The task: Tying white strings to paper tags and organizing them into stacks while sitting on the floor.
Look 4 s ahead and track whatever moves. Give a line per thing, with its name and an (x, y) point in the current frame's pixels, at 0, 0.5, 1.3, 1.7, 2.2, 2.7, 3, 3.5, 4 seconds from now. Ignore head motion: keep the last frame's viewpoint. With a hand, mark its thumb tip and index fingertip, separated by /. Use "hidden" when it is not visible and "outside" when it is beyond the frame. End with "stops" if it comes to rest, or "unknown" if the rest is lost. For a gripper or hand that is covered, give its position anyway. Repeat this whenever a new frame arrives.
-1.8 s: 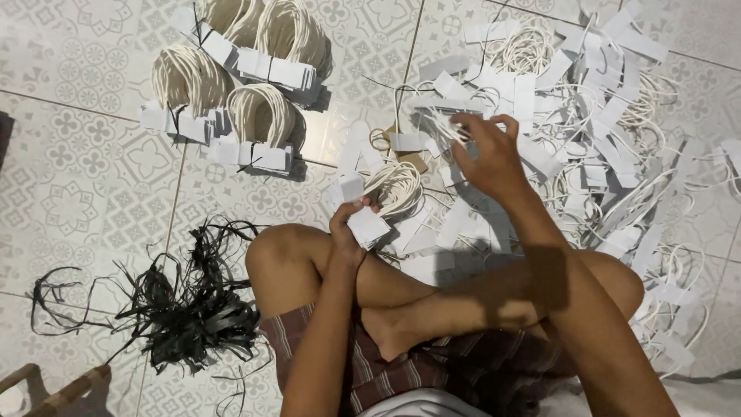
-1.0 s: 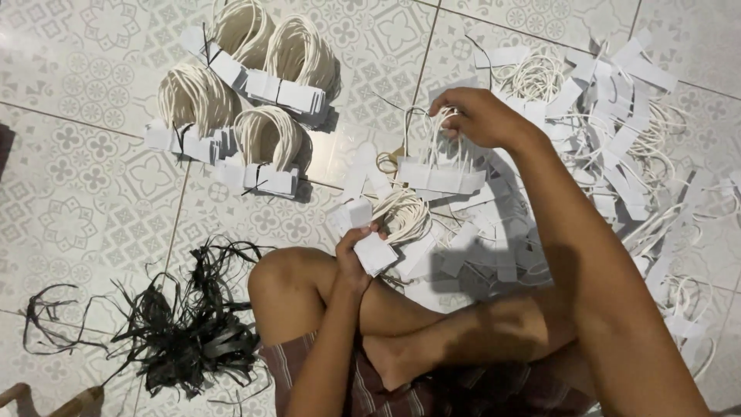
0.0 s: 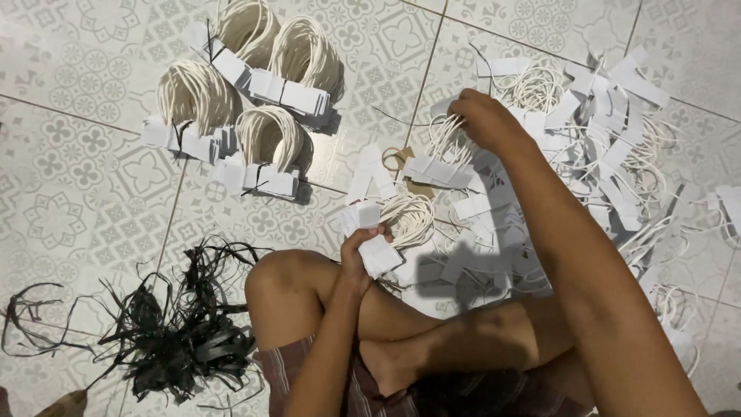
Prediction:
small bunch of white tags with string loops: (443, 155) (439, 164) (550, 172) (549, 238) (559, 273) (532, 276) (487, 302) (467, 302) (451, 283)
left hand: (372, 231)/(377, 229) (376, 232)/(382, 231) (368, 223)/(373, 220) (362, 227)/(368, 223) (369, 231)/(375, 226) (371, 226)/(376, 222) (395, 237)/(363, 198) (405, 242)/(366, 202) (408, 244)/(376, 205)
right hand: (466, 127)/(454, 117) (452, 119)/(438, 118) (595, 151)/(592, 133) (612, 197)/(599, 192) (624, 228)/(600, 254) (597, 208)/(593, 243) (515, 225)/(524, 255) (493, 229)/(502, 256) (490, 234)/(496, 260)

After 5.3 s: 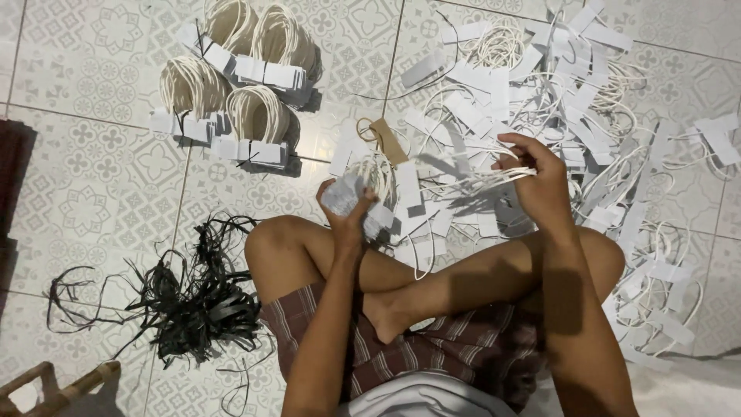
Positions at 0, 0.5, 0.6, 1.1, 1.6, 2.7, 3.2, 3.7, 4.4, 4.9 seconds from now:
thick stack of white paper tags with string loops: (358, 197) (361, 200) (363, 201) (363, 197) (369, 200) (369, 208) (377, 212) (381, 223) stops
small bunch of white tags with string loops: (472, 185) (489, 178) (489, 191) (489, 184) (399, 225) hidden hidden hidden hidden hidden
left hand: (374, 190)/(336, 180) (354, 195)/(348, 188) (356, 195)/(349, 185) (355, 193)/(350, 185) (362, 199)/(361, 187) (370, 194)/(357, 173) (391, 210)/(371, 176) (391, 214)/(382, 187) (394, 227)/(387, 195) (392, 229)/(381, 201)
right hand: (502, 159)/(501, 139) (506, 185)/(515, 148) (504, 188)/(507, 156) (507, 169)/(510, 156) (435, 180)/(430, 178) (383, 230)/(392, 204) (382, 213)/(392, 183) (376, 279)/(376, 194) (376, 267)/(375, 205) (371, 260)/(375, 195)

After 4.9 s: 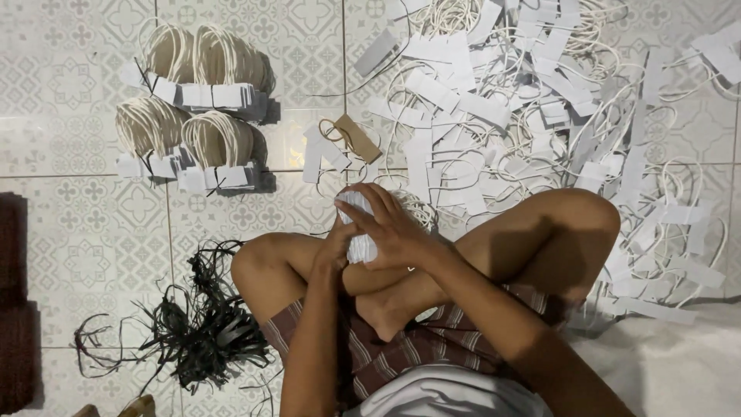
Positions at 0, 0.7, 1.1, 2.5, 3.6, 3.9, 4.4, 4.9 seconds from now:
thick stack of white paper tags with string loops: (360, 226) (358, 229) (341, 209) (326, 201) (330, 203) (328, 200) (335, 211) (359, 246)
white paper tag with string loop: hidden hidden hidden hidden hidden hidden (416, 189) (394, 265)
left hand: (372, 226)/(361, 196) (350, 223)/(348, 207) (326, 202)/(336, 197) (315, 212)/(315, 206) (321, 207)/(320, 204) (318, 203)/(318, 202) (331, 205)/(321, 194) (381, 255)/(356, 216)
right hand: (352, 263)/(339, 200) (359, 271)/(341, 203) (351, 246)/(348, 198) (459, 167)/(460, 149) (440, 148)/(440, 133) (435, 156)/(438, 143) (444, 173)/(445, 169) (408, 237)/(406, 235)

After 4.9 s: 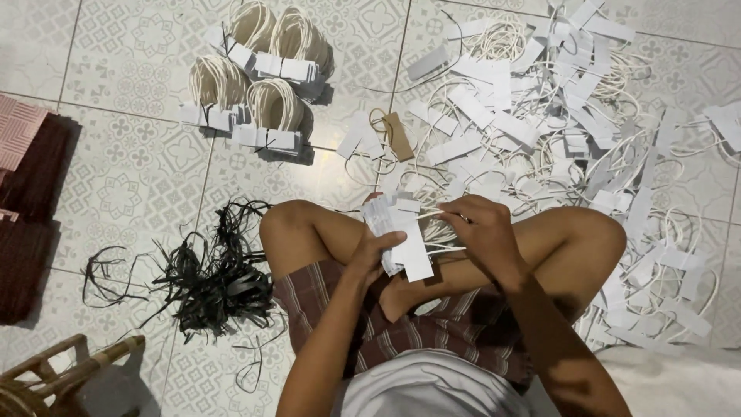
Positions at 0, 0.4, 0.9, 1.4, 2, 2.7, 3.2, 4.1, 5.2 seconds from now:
thick stack of white paper tags with string loops: (388, 226) (388, 230) (384, 230) (384, 231) (396, 236) (387, 229) (397, 235) (391, 222) (361, 180)
left hand: (408, 235)/(388, 201) (410, 236)/(398, 200) (408, 239)/(381, 194) (406, 238)/(379, 195) (401, 245)/(397, 212) (389, 230)/(386, 187) (412, 248)/(390, 191) (399, 230)/(392, 192) (343, 183)/(351, 173)
right hand: (440, 214)/(439, 212) (413, 224)/(414, 207) (424, 208)/(418, 210) (417, 210)/(413, 206) (401, 204)/(394, 204) (395, 280)/(394, 235) (395, 287)/(396, 222) (383, 275)/(377, 201) (497, 163)/(497, 160)

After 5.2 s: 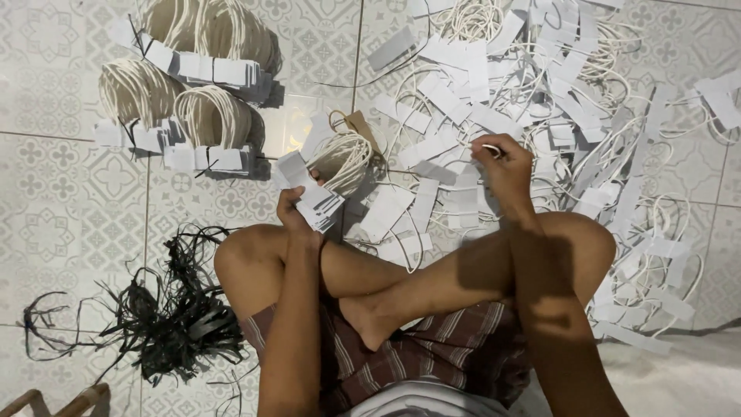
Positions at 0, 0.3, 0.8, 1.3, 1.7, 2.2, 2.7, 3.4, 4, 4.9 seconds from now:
thick stack of white paper tags with string loops: (321, 183) (323, 186) (360, 201) (359, 202) (352, 194) (350, 199) (347, 196) (345, 198) (317, 192) (297, 173)
white paper tag with string loop: (440, 147) (445, 157) (386, 208) (376, 208) (387, 196) (357, 201) (354, 197) hidden hidden hidden
left hand: (299, 190)/(308, 175) (304, 187)/(312, 175) (355, 204)/(329, 166) (356, 203)/(330, 167) (346, 194)/(329, 173) (356, 199)/(336, 171) (340, 193)/(325, 170) (346, 196)/(320, 163) (313, 195)/(299, 175) (282, 173)/(296, 163)
right hand: (473, 149)/(473, 146) (502, 128)/(498, 124) (425, 165)/(418, 156) (424, 168)/(408, 159) (428, 165)/(415, 157) (373, 225)/(374, 172) (378, 223)/(368, 204) (371, 213)/(358, 205) (451, 165)/(445, 149) (480, 129)/(477, 125)

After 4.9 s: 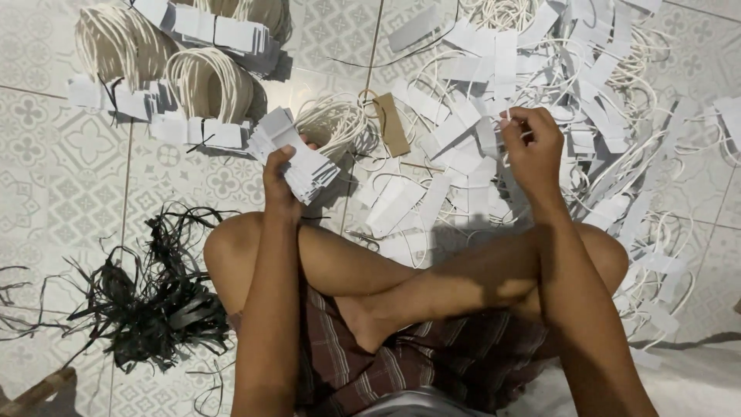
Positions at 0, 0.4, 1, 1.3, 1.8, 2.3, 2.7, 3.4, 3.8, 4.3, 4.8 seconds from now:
thick stack of white paper tags with string loops: (306, 151) (310, 150) (320, 153) (326, 156) (319, 154) (347, 213) (347, 250) (369, 281) (375, 292) (376, 294) (363, 237)
white paper tag with string loop: (465, 125) (490, 126) (343, 158) (346, 160) (346, 166) (365, 222) (365, 254) (386, 307) (392, 320) (407, 316) (397, 240)
left hand: (290, 149)/(305, 139) (297, 151)/(310, 137) (326, 154)/(295, 117) (333, 162)/(299, 119) (330, 162)/(293, 127) (355, 215)/(319, 174) (353, 252)/(310, 210) (370, 298)/(350, 251) (370, 312)/(344, 254) (387, 312)/(358, 251) (381, 245)/(342, 184)
right hand: (506, 123)/(503, 118) (523, 123)/(520, 98) (374, 172)/(371, 124) (361, 168)/(362, 130) (411, 160)/(407, 156) (435, 221)/(423, 217) (437, 262)/(431, 234) (466, 337)/(448, 351) (469, 361)/(467, 334) (456, 344)/(457, 327) (447, 267)/(442, 259)

